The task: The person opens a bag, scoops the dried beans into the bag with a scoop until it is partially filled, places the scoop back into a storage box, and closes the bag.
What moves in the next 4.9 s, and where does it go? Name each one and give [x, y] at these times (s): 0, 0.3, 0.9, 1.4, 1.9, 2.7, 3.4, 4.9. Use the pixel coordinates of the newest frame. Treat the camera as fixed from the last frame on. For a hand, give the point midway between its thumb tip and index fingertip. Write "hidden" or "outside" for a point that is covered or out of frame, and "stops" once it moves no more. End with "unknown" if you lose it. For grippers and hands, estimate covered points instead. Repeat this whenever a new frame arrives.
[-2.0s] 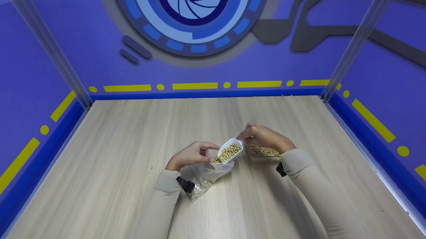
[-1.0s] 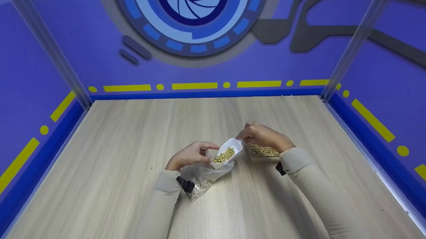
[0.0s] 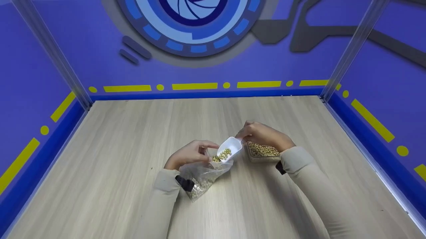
white plastic scoop: [230, 148] [230, 147] [231, 147] [238, 142] [252, 138] [267, 138] [275, 139] [281, 139]
right hand: [241, 143] [240, 141] [242, 141] [251, 138] [265, 135] [280, 135] [288, 137] [290, 135]

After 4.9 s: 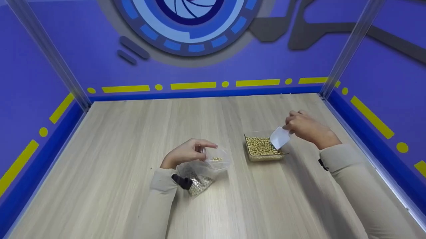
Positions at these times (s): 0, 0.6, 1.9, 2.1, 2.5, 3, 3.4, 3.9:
white plastic scoop: [280, 137] [278, 141] [275, 145] [273, 145] [271, 145] [269, 144] [267, 145] [265, 144]
right hand: [289, 134] [287, 138] [285, 143] [284, 143] [282, 144] [280, 144] [278, 144] [276, 144]

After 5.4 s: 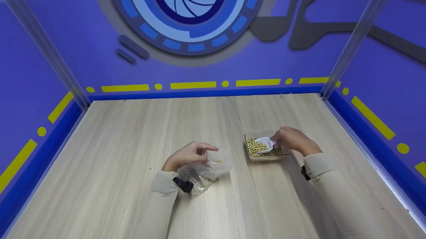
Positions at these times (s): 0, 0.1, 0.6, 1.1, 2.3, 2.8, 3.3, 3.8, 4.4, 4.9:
white plastic scoop: [264, 145] [264, 145] [265, 144] [265, 144] [266, 142] [267, 138] [266, 138] [262, 137] [250, 139] [239, 145]
right hand: [276, 146] [276, 146] [276, 144] [276, 143] [277, 142] [279, 139] [278, 139] [274, 137] [262, 139] [252, 143]

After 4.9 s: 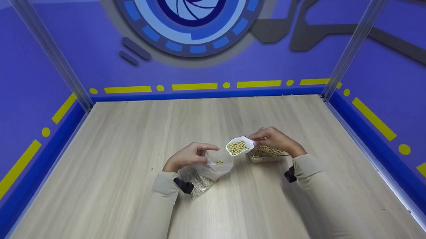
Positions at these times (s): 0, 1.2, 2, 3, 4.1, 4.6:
white plastic scoop: [240, 145] [232, 150] stops
right hand: [253, 144] [245, 148] [245, 148] stops

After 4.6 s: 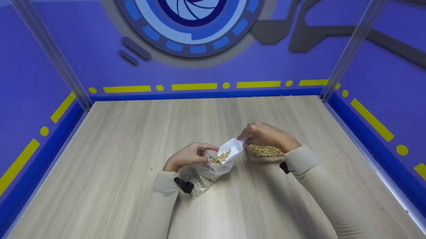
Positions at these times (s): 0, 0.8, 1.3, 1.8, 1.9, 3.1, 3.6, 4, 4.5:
white plastic scoop: [230, 150] [237, 145] [253, 139] [267, 138] [270, 138] [278, 144] [277, 147] [273, 148] [268, 148]
right hand: [243, 145] [252, 141] [267, 136] [279, 135] [282, 135] [288, 139] [288, 145] [284, 148] [279, 148]

